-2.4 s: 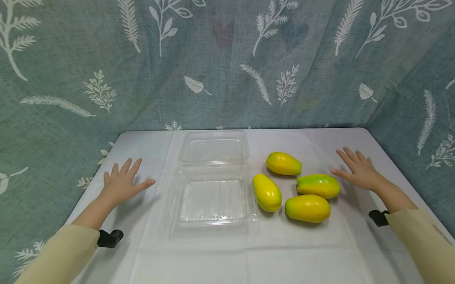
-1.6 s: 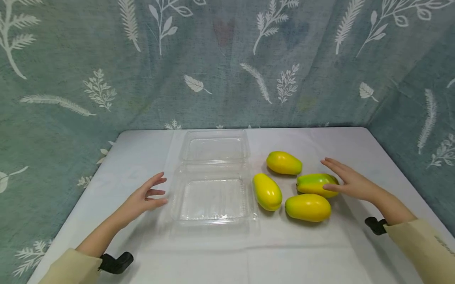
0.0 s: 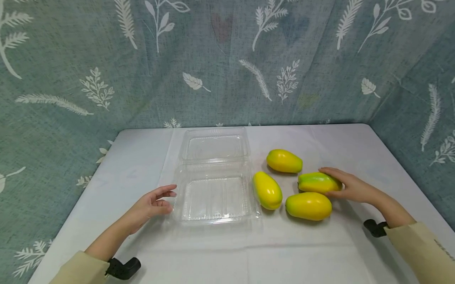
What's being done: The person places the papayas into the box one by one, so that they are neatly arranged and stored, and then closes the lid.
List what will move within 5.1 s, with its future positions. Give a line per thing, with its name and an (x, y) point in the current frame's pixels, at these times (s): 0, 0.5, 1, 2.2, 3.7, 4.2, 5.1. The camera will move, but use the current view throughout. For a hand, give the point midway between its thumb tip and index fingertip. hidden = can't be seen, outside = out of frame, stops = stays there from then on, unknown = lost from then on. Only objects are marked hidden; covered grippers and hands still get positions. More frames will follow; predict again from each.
yellow-green papaya: (319, 183) (320, 182) (320, 177) (313, 153) (264, 125) (236, 134) (204, 157)
right hand: (312, 181) (313, 180) (313, 176) (309, 151) (262, 124) (233, 133) (202, 158)

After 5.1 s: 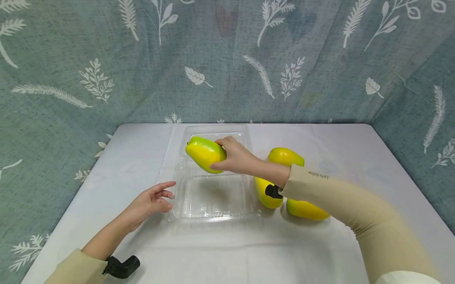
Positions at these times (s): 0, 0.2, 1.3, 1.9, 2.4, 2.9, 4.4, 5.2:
yellow-green papaya: (206, 155) (201, 162) (197, 177) (199, 176) (199, 177) stops
right hand: (204, 155) (199, 161) (194, 178) (196, 177) (196, 176) (194, 168) (272, 158) (291, 191)

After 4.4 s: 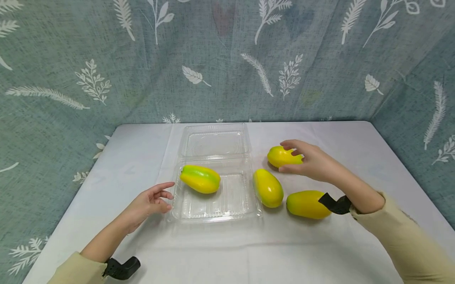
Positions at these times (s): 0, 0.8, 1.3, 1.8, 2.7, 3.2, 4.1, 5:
yellow papaya: (309, 204) (309, 204) (310, 206) (311, 207) (308, 205) (300, 182) (265, 160) (237, 158)
right hand: (271, 157) (290, 190) (295, 201) (298, 203) (297, 201) (291, 179) (258, 159) (229, 156)

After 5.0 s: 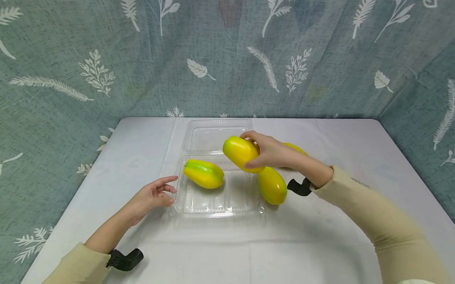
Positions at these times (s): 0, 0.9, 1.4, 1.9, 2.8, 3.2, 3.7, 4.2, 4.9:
yellow papaya: (243, 155) (234, 165) (235, 167) (233, 168) (229, 172) stops
right hand: (234, 152) (224, 162) (223, 163) (223, 165) (229, 158) (243, 152) (257, 161) (261, 173) (264, 180)

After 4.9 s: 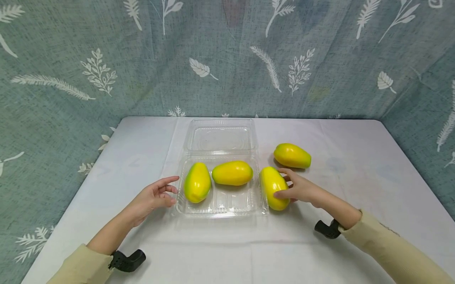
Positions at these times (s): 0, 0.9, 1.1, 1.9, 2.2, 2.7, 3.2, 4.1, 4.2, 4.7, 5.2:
yellow papaya: (274, 189) (278, 188) (279, 183) (260, 178) (249, 184) (238, 194) (236, 197) stops
right hand: (267, 181) (271, 182) (273, 178) (254, 175) (243, 183) (233, 191) (229, 194) (229, 195) (229, 196) (231, 193) (219, 175)

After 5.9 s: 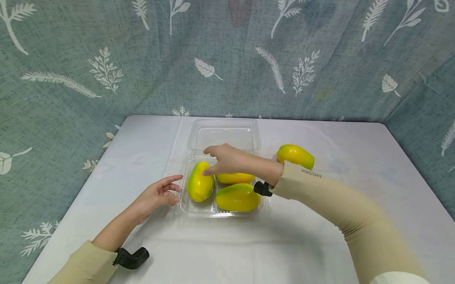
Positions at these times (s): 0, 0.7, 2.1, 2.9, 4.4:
yellow-green papaya: (201, 182) (200, 183) (199, 192) (198, 176) (201, 170)
right hand: (196, 163) (191, 175) (184, 187) (183, 173) (185, 171)

